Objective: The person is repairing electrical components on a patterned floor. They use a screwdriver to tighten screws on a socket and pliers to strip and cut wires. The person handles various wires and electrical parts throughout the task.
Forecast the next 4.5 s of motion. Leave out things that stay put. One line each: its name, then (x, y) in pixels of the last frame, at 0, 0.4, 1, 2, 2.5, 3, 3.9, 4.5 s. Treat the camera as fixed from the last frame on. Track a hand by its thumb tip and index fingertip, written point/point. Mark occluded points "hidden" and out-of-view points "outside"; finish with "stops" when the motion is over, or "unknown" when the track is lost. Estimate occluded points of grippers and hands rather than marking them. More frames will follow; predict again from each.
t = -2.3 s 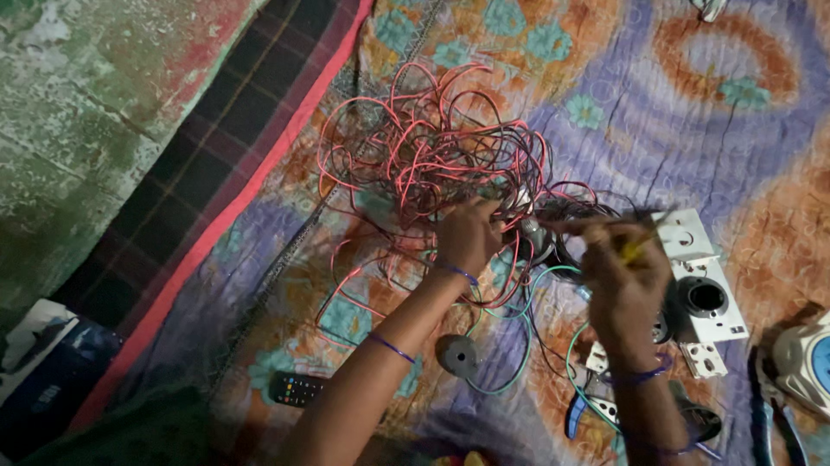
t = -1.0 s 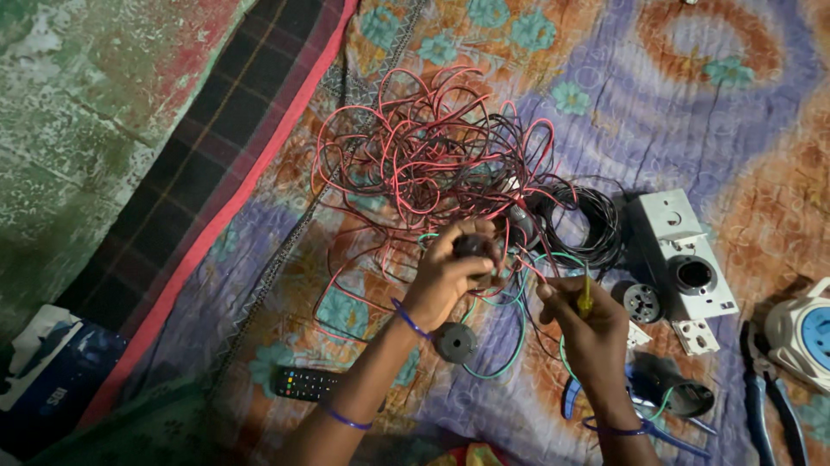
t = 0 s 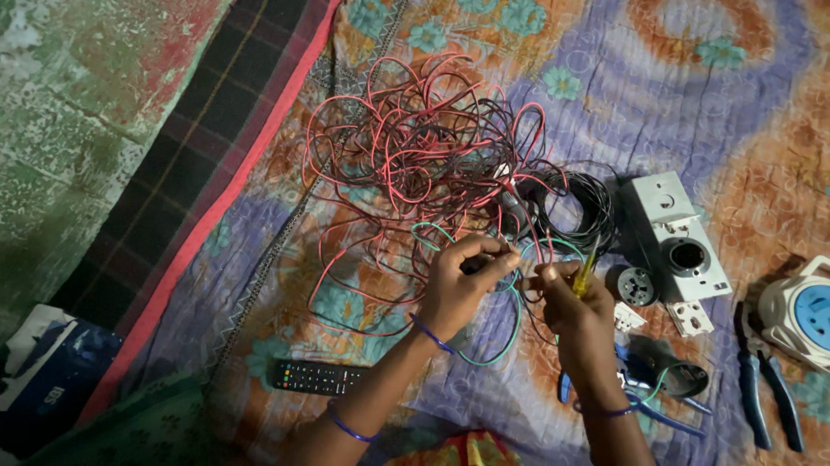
yellow screwdriver: (585, 272) (569, 279) (582, 288) (604, 285) (552, 301) (556, 293) (530, 294) (530, 294)
small black bulb socket: (477, 264) (482, 305) stops
left hand: (513, 259)/(510, 261) (501, 323)/(493, 291) (495, 322)/(499, 289) (427, 213)/(440, 214) (463, 302)/(462, 296) (478, 310)/(475, 311) (486, 321)/(491, 301) (480, 304)/(489, 298)
right hand: (551, 270)/(540, 275) (547, 278)/(539, 282) (564, 284)/(550, 287) (573, 290)/(572, 286) (539, 310)/(545, 304) (540, 306)/(547, 301) (525, 306)/(535, 299) (524, 303)/(529, 289)

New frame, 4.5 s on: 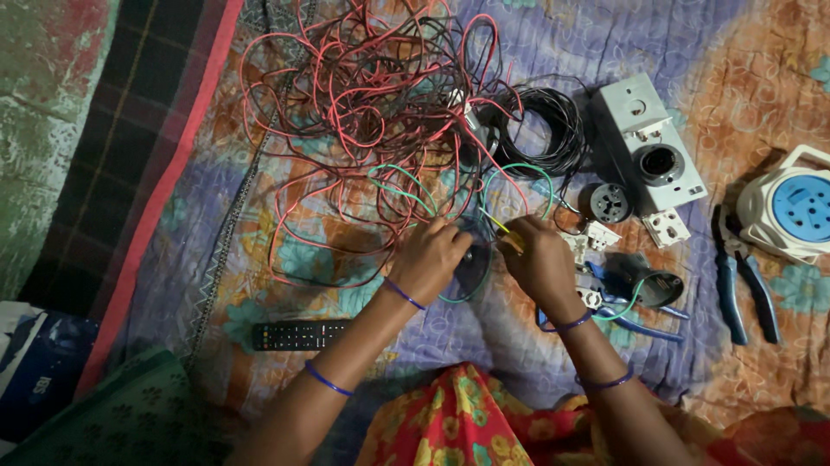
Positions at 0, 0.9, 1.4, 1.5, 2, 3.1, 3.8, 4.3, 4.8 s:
yellow screwdriver: (506, 233) (483, 245) (536, 248) (537, 248) (550, 242) (526, 234) (744, 225) (727, 250) (635, 206)
small black bulb socket: (468, 256) (468, 254) (502, 253) (504, 253) (501, 247) (476, 238) (459, 250) (448, 258) (448, 258)
round gray lamp holder base: (656, 287) (656, 287) (656, 287) (656, 287) (656, 287) (656, 287) (656, 287) (680, 274) (592, 248)
green wire: (550, 189) (550, 189) (550, 189) (550, 189) (550, 189) (550, 189) (550, 189) (574, 245) (573, 304)
left hand: (454, 250)/(462, 243) (457, 250)/(448, 246) (475, 249)/(473, 244) (478, 249)/(476, 244) (488, 263)/(490, 227) (477, 243)/(455, 224) (451, 258)/(450, 246) (543, 280)/(542, 255) (543, 257)/(588, 203)
right hand: (500, 243)/(504, 228) (466, 265)/(467, 235) (502, 271)/(496, 246) (501, 273)/(499, 242) (511, 272)/(515, 233) (501, 241)/(490, 245) (713, 255)/(719, 245) (700, 277)/(700, 269) (609, 229)/(605, 216)

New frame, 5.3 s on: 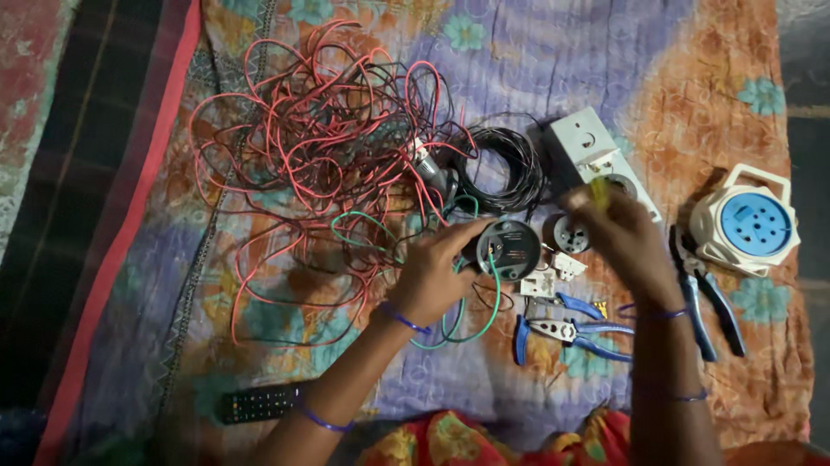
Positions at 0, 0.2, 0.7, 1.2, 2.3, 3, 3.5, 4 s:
yellow screwdriver: (599, 193) (670, 124) (578, 124) (574, 130) (601, 224) (542, 258) (549, 263) (535, 270)
round gray lamp holder base: (507, 250) (495, 238) (491, 228) (489, 225) (494, 231) (508, 240) stops
green wire: (492, 318) (485, 307) (487, 298) (485, 296) (496, 305) (483, 322) stops
left hand: (471, 268)/(489, 218) (464, 260)/(476, 209) (463, 253)/(473, 200) (465, 250)/(472, 199) (469, 257)/(473, 206) (475, 255)/(489, 220) (479, 249)/(494, 222) (480, 243)/(493, 223)
right hand: (574, 203)/(568, 209) (637, 139)/(636, 145) (578, 138)/(580, 137) (574, 140)/(581, 132) (548, 231)/(560, 229) (507, 261)/(509, 247) (509, 264)/(507, 250) (503, 260)/(511, 256)

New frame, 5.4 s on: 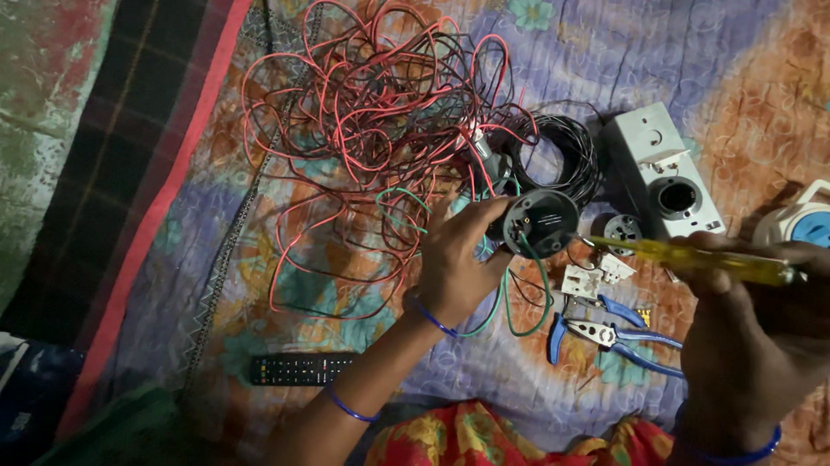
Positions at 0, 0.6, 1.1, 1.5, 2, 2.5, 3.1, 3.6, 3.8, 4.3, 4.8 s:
yellow screwdriver: (687, 256) (636, 247) (630, 247) (630, 249) (626, 247) (628, 251) (622, 255) (622, 260) (612, 267) (618, 264) (627, 262)
left hand: (515, 246)/(512, 202) (511, 253)/(509, 202) (510, 252)/(510, 202) (511, 253)/(511, 202) (512, 244)/(511, 200) (508, 242)/(511, 201) (510, 247)/(515, 201) (508, 246)/(520, 201) (500, 247)/(515, 200) (496, 243)/(517, 200) (500, 248)/(524, 209)
right hand: (711, 268)/(749, 261) (665, 255)/(716, 246) (654, 253)/(696, 249) (657, 265)/(700, 247) (656, 269)/(692, 257) (658, 274)/(694, 260) (653, 277)/(689, 258) (649, 283)/(668, 259) (638, 297)/(645, 277) (643, 285)/(667, 264) (645, 265)/(695, 254)

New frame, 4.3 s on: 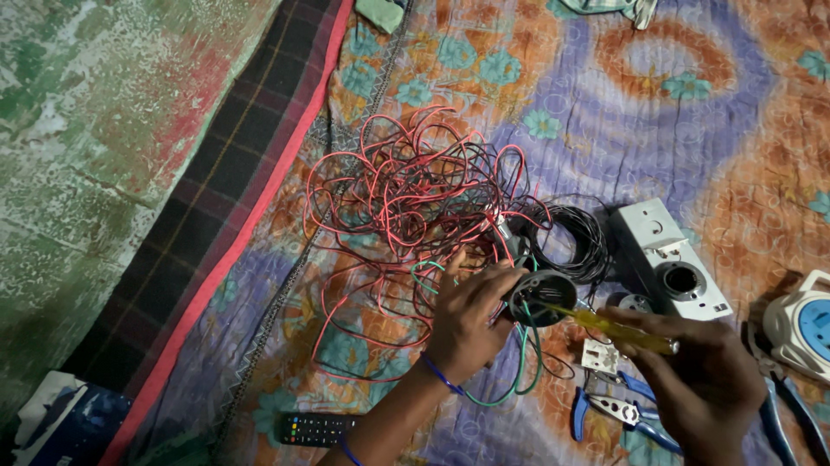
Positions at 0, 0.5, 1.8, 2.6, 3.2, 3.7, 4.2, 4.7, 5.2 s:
yellow screwdriver: (610, 328) (619, 326) (605, 335) (599, 331) (592, 322) (587, 298) (609, 214) (677, 203) (638, 222)
round gray lamp holder base: (543, 298) (547, 303) (543, 294) (543, 294) (539, 287) (530, 268) (541, 198) (605, 200) (601, 219)
green wire: (533, 387) (534, 389) (526, 380) (522, 379) (517, 376) (518, 368) (536, 348) (606, 340) (607, 363)
left hand: (505, 310)/(520, 271) (508, 314)/(526, 278) (496, 299)/(521, 267) (496, 296)/(520, 267) (490, 293)/(516, 259) (490, 282)/(505, 244) (513, 217)/(513, 174) (594, 216)/(588, 182) (582, 236)/(581, 200)
right hand: (634, 347)/(651, 327) (634, 329)/(675, 319) (603, 350)/(624, 330) (599, 342)/(629, 332) (600, 339)/(624, 328) (594, 321)/(617, 294) (610, 222)/(648, 209) (675, 216)/(692, 180) (653, 226)/(686, 218)

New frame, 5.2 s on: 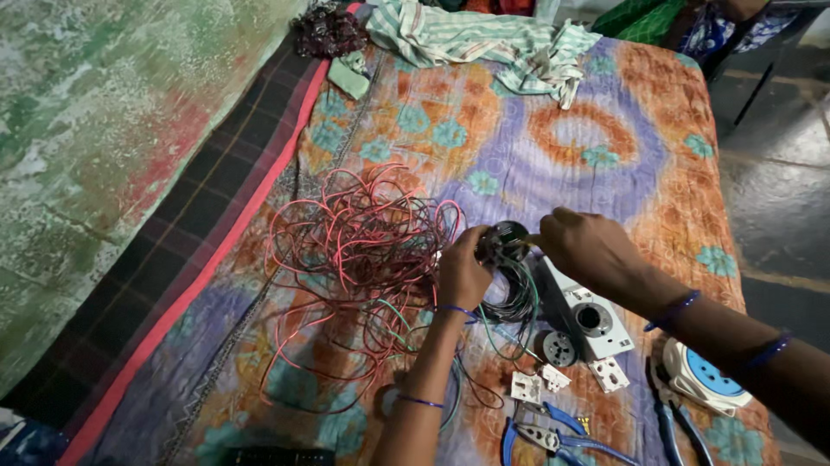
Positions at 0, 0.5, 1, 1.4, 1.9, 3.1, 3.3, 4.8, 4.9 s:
right hand: (534, 245)/(555, 239) (529, 246)/(543, 238) (544, 248)/(541, 233) (540, 247)/(533, 234) (548, 244)/(533, 232) (536, 254)/(530, 237) (531, 257)/(533, 240) (534, 259)/(542, 249) (533, 258)/(546, 252)

